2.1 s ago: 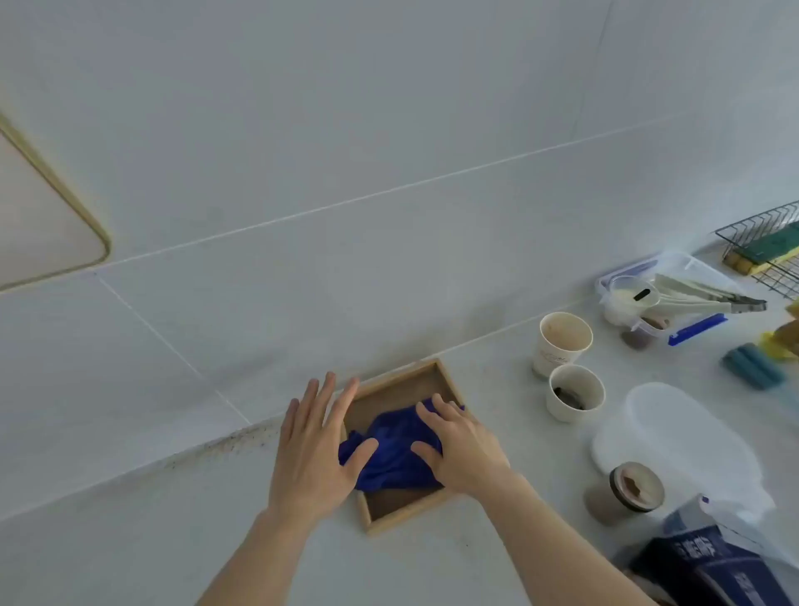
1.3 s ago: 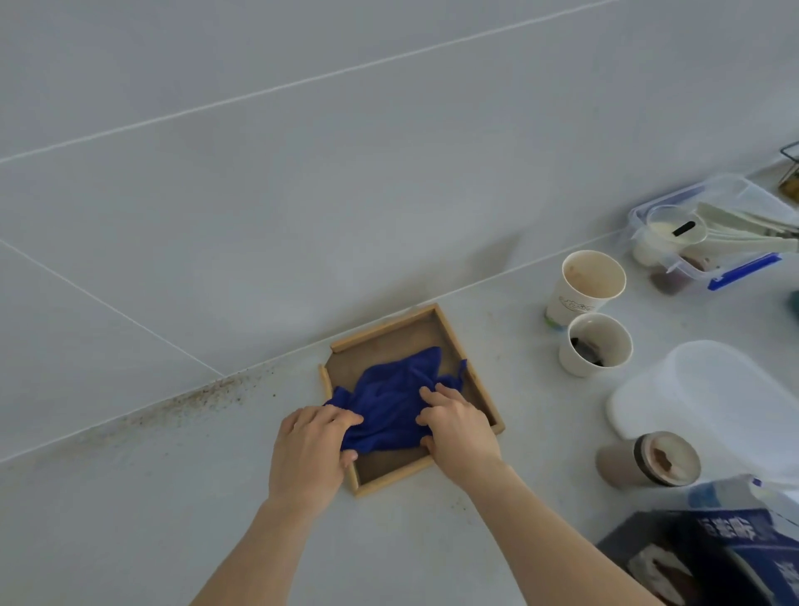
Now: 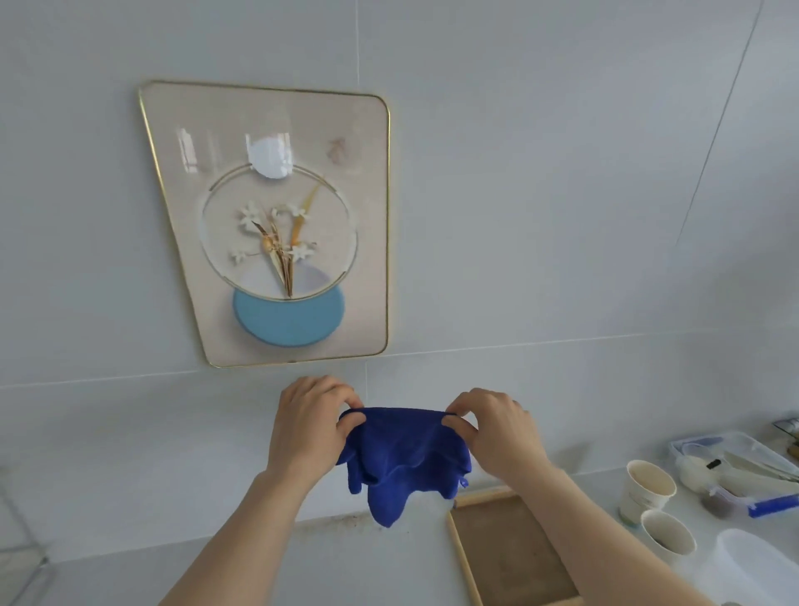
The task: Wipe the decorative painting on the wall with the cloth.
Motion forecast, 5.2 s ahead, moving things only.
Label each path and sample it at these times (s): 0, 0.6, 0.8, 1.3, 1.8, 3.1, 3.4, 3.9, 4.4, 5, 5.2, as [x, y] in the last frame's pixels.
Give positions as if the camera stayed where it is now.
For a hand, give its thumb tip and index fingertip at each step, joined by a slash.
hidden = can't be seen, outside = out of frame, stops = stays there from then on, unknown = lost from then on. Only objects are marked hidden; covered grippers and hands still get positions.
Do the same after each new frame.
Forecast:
blue cloth: [403, 455] [336, 388] [341, 349] [360, 266] [348, 208] [366, 265] [369, 308] [356, 219] [322, 167] [324, 172] [329, 187]
left hand: [360, 408]/[359, 409] [290, 330]/[286, 327] [297, 295]/[292, 291] [332, 241]/[325, 239] [310, 203]/[297, 171] [322, 204]/[302, 157] [323, 205]/[303, 157] [322, 204]/[301, 156] stops
right hand: [450, 408]/[446, 413] [392, 325]/[396, 336] [393, 284]/[394, 295] [400, 171]/[392, 191] [350, 166]/[346, 158] [383, 298]/[360, 273] [392, 334]/[364, 323] [376, 170]/[367, 126] [319, 124]/[326, 83] [321, 137]/[322, 100] [327, 162]/[324, 126]

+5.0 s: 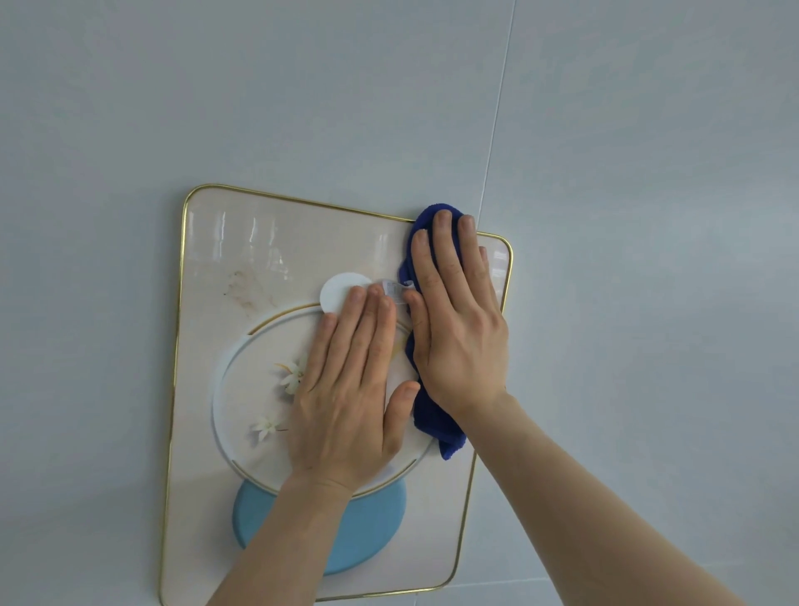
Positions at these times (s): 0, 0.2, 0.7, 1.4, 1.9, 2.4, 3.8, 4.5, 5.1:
blue cloth: [424, 327] [425, 347] [439, 457] [496, 553] [558, 554] [290, 379] [267, 291] [260, 326] [271, 386]
left hand: [405, 365]/[377, 295] [405, 364]/[380, 295] [400, 359]/[383, 297] [408, 364]/[379, 296] [401, 381]/[368, 297] [128, 307]/[78, 209] [207, 343]/[175, 274] [204, 342]/[174, 272] [196, 342]/[174, 274]
right hand: [425, 280]/[430, 233] [420, 308]/[425, 263] [449, 453]/[429, 413] [522, 576]/[487, 527] [545, 468]/[564, 410] [320, 282]/[287, 200] [244, 211]/[248, 165] [238, 275]/[238, 224] [258, 353]/[247, 308]

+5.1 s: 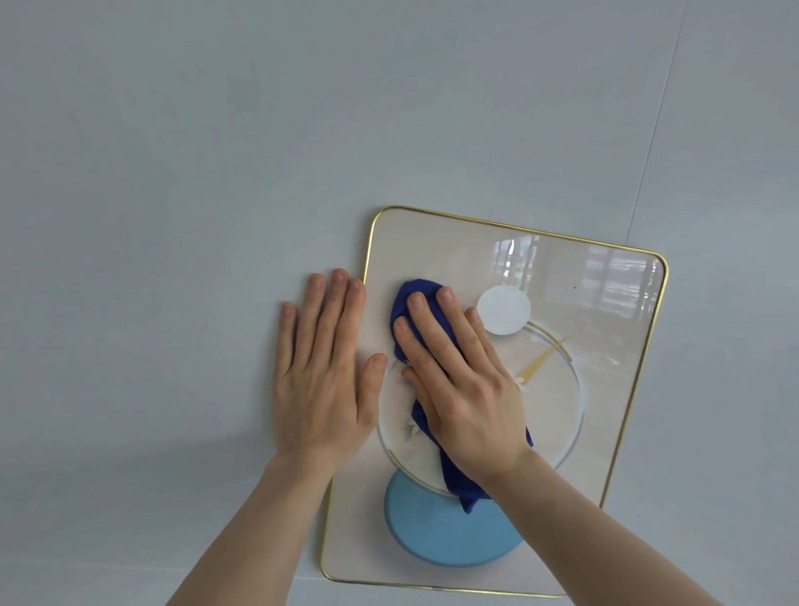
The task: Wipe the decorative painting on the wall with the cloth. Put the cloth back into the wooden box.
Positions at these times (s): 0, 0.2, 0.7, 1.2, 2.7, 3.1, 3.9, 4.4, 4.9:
blue cloth: [432, 387] [433, 392] [446, 446] outside outside outside outside outside outside
left hand: [371, 344]/[349, 282] [370, 342]/[349, 283] [347, 389]/[338, 320] [435, 528]/[445, 470] [441, 569]/[443, 567] [605, 599]/[603, 594] outside outside outside
right hand: [416, 356]/[412, 315] [418, 364]/[409, 322] [456, 456]/[404, 414] [465, 554]/[501, 521] outside outside outside outside outside

